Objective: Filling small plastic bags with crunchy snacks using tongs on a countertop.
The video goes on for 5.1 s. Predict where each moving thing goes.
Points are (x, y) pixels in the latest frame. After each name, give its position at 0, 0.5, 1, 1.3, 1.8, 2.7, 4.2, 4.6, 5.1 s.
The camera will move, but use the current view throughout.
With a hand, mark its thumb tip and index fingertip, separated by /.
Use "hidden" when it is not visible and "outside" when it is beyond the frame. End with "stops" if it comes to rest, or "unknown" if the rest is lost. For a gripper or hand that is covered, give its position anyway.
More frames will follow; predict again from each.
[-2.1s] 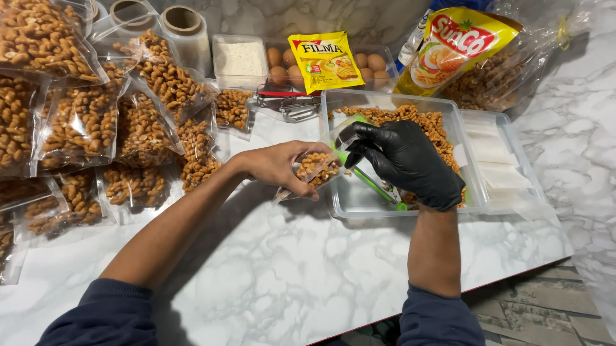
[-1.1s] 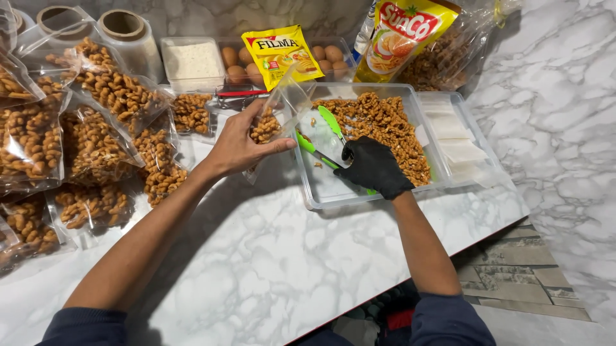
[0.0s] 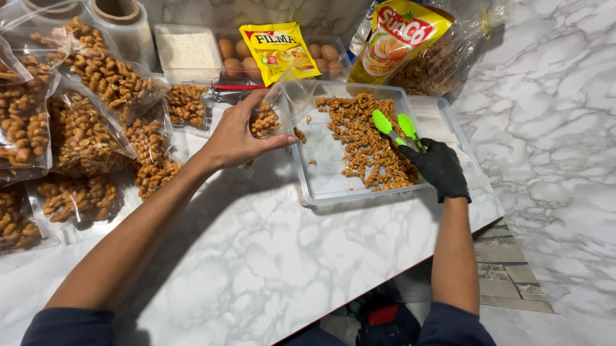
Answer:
small clear plastic snack bag: (272, 113) (275, 111) (262, 105) (267, 119) (270, 133) (275, 130) (285, 136) (279, 133) (278, 135)
green-tipped metal tongs: (404, 137) (380, 145) (367, 100) (356, 91) (411, 89) (423, 83) (432, 96) (370, 90) (363, 95)
left hand: (296, 140)/(280, 91) (294, 140)/(280, 92) (287, 119)/(274, 89) (300, 148)/(272, 94) (293, 172)/(267, 124) (287, 163)/(257, 107) (272, 162)/(261, 110) (271, 159)/(251, 107) (282, 160)/(258, 110)
right hand: (393, 146)/(417, 143) (388, 167)/(398, 142) (372, 92)/(387, 84) (347, 76)/(369, 71) (404, 77)/(427, 70) (413, 85)/(431, 68) (424, 100)/(458, 77) (359, 96)/(376, 77) (350, 102)/(366, 85)

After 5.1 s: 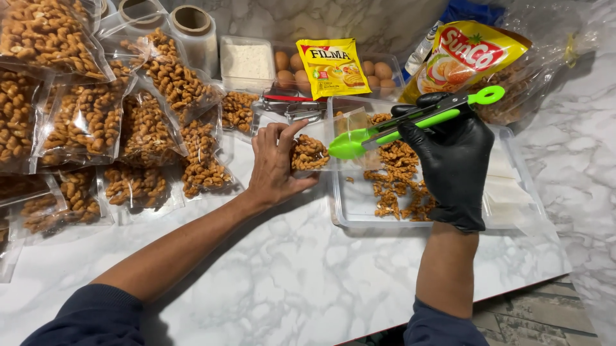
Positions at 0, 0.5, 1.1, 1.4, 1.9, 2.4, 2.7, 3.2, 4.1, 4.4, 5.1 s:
small clear plastic snack bag: (320, 148) (318, 146) (317, 156) (320, 154) (319, 143) (323, 149) (324, 152) (325, 155) (324, 158) (318, 151) (306, 143)
green-tipped metal tongs: (414, 122) (481, 117) (384, 129) (418, 118) (469, 116) (484, 114) (504, 108) (450, 103) (402, 113) (407, 115) (472, 108)
twisted crunchy snack piece: hidden hidden hidden hidden hidden hidden (402, 106) (367, 103) hidden hidden hidden
left hand: (321, 174)/(304, 122) (319, 174)/(307, 122) (319, 190)/(318, 124) (311, 185)/(313, 119) (332, 175)/(304, 112) (328, 172)/(308, 118) (332, 184)/(307, 115) (327, 182)/(313, 118) (327, 179)/(313, 116) (330, 170)/(319, 115) (325, 171)/(298, 111)
right hand: (399, 125)/(419, 109) (495, 116)/(518, 86) (368, 130)/(381, 110) (414, 109)/(434, 89) (465, 108)/(485, 100) (481, 103)/(497, 98) (517, 96)/(528, 90) (463, 90)/(474, 85) (395, 101)/(409, 90) (391, 108)/(411, 85) (482, 115)/(514, 82)

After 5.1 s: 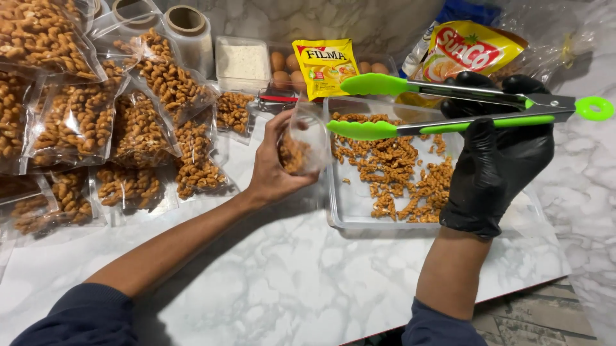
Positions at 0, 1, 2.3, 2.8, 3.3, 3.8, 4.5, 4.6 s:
small clear plastic snack bag: (301, 144) (311, 141) (317, 151) (320, 153) (306, 141) (306, 145) stops
green-tipped metal tongs: (467, 108) (490, 102) (517, 126) (495, 142) (506, 124) (470, 123) (497, 120) (487, 124)
left hand: (321, 171)/(293, 112) (323, 176)/(304, 130) (323, 190)/(306, 128) (326, 189)/(303, 123) (317, 173)/(287, 117) (328, 180)/(295, 117) (325, 178)/(291, 122) (326, 177)/(293, 123)
right hand: (476, 114)/(509, 81) (506, 101)/(540, 72) (561, 123)/(589, 103) (461, 133)/(520, 123) (537, 119)/(595, 113) (459, 114)/(484, 111) (525, 112)/(557, 95) (528, 123)/(563, 102)

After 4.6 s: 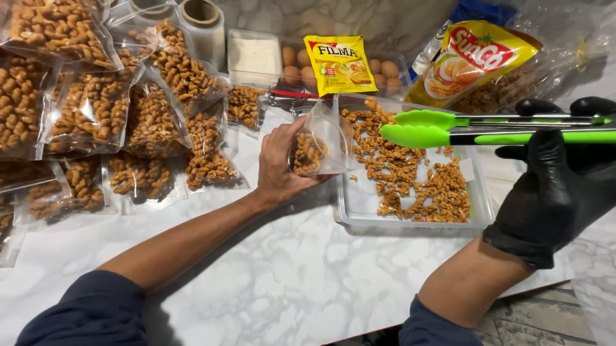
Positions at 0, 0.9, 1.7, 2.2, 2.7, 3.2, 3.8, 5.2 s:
small clear plastic snack bag: (319, 144) (317, 143) (311, 138) (323, 143) (329, 144) (333, 147) (341, 154) (317, 136)
green-tipped metal tongs: (501, 129) (508, 135) (476, 137) (461, 142) (457, 142) (476, 135) (507, 131) (518, 141)
left hand: (334, 175)/(304, 120) (336, 177)/(302, 116) (333, 168)/(306, 107) (324, 179)/(316, 115) (322, 183)/(319, 119) (321, 183)/(321, 120) (329, 188)/(326, 127) (336, 165)/(321, 106)
right hand: (543, 129)/(579, 109) (551, 133)/(593, 116) (472, 125)/(491, 120) (457, 128)/(470, 128) (453, 131)/(466, 127) (470, 125)/(488, 124) (522, 115)/(543, 102) (545, 131)/(589, 116)

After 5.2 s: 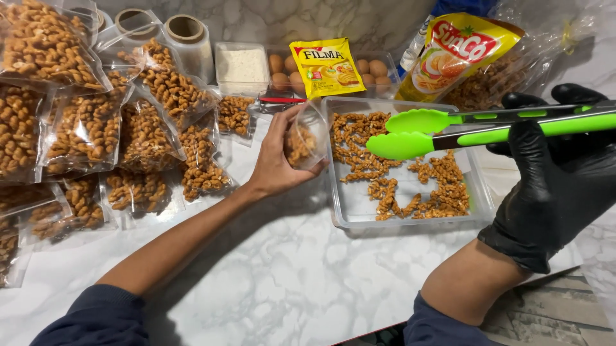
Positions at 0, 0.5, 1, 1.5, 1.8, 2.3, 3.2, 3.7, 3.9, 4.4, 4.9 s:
small clear plastic snack bag: (304, 137) (295, 127) (300, 127) (316, 155) (311, 162) (307, 160) (303, 166) (303, 163) (303, 163) (307, 162) (299, 161)
green-tipped metal tongs: (496, 128) (490, 127) (486, 123) (413, 159) (381, 146) (352, 153) (354, 170) (339, 175) (338, 177) (342, 179) (357, 147)
left hand: (325, 164)/(305, 108) (328, 160)/(299, 96) (321, 160)/(304, 94) (322, 190)/(337, 126) (306, 196)/(336, 136) (287, 196)/(320, 147) (281, 186)/(317, 152) (286, 184)/(321, 158) (288, 183)/(320, 160) (286, 177)/(323, 154) (276, 165)/(309, 149)
right hand: (520, 116)/(563, 97) (505, 114)/(554, 99) (494, 116)/(541, 86) (387, 168)/(431, 117) (353, 166)/(372, 117) (329, 172)/(336, 138) (337, 187)/(334, 149) (330, 201)/(330, 141) (328, 206)/(322, 149) (335, 206)/(330, 159) (351, 160)/(360, 115)

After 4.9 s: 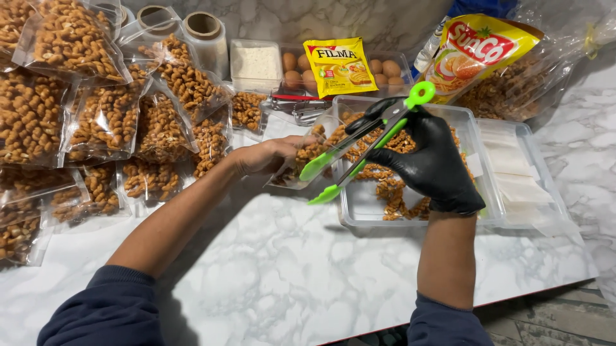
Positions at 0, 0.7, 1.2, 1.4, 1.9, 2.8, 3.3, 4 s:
small clear plastic snack bag: (308, 159) (315, 158) (316, 157) (317, 156) (318, 158) (322, 135) (320, 144) (305, 142)
green-tipped metal tongs: (366, 144) (375, 140) (360, 157) (360, 158) (365, 155) (396, 123) (405, 107) (384, 128)
left hand: (285, 162)/(319, 147) (300, 160)/(329, 149) (303, 162)/(334, 143) (300, 162)/(335, 145) (307, 164)/(344, 141) (343, 177)/(308, 119) (322, 184)/(306, 115) (327, 165)/(287, 107)
right hand: (359, 157)/(369, 113) (373, 147)/(380, 110) (363, 169)/(364, 129) (360, 173)/(360, 129) (356, 171)/(357, 134) (396, 124)/(413, 101) (401, 104)/(426, 88) (372, 134)/(398, 92)

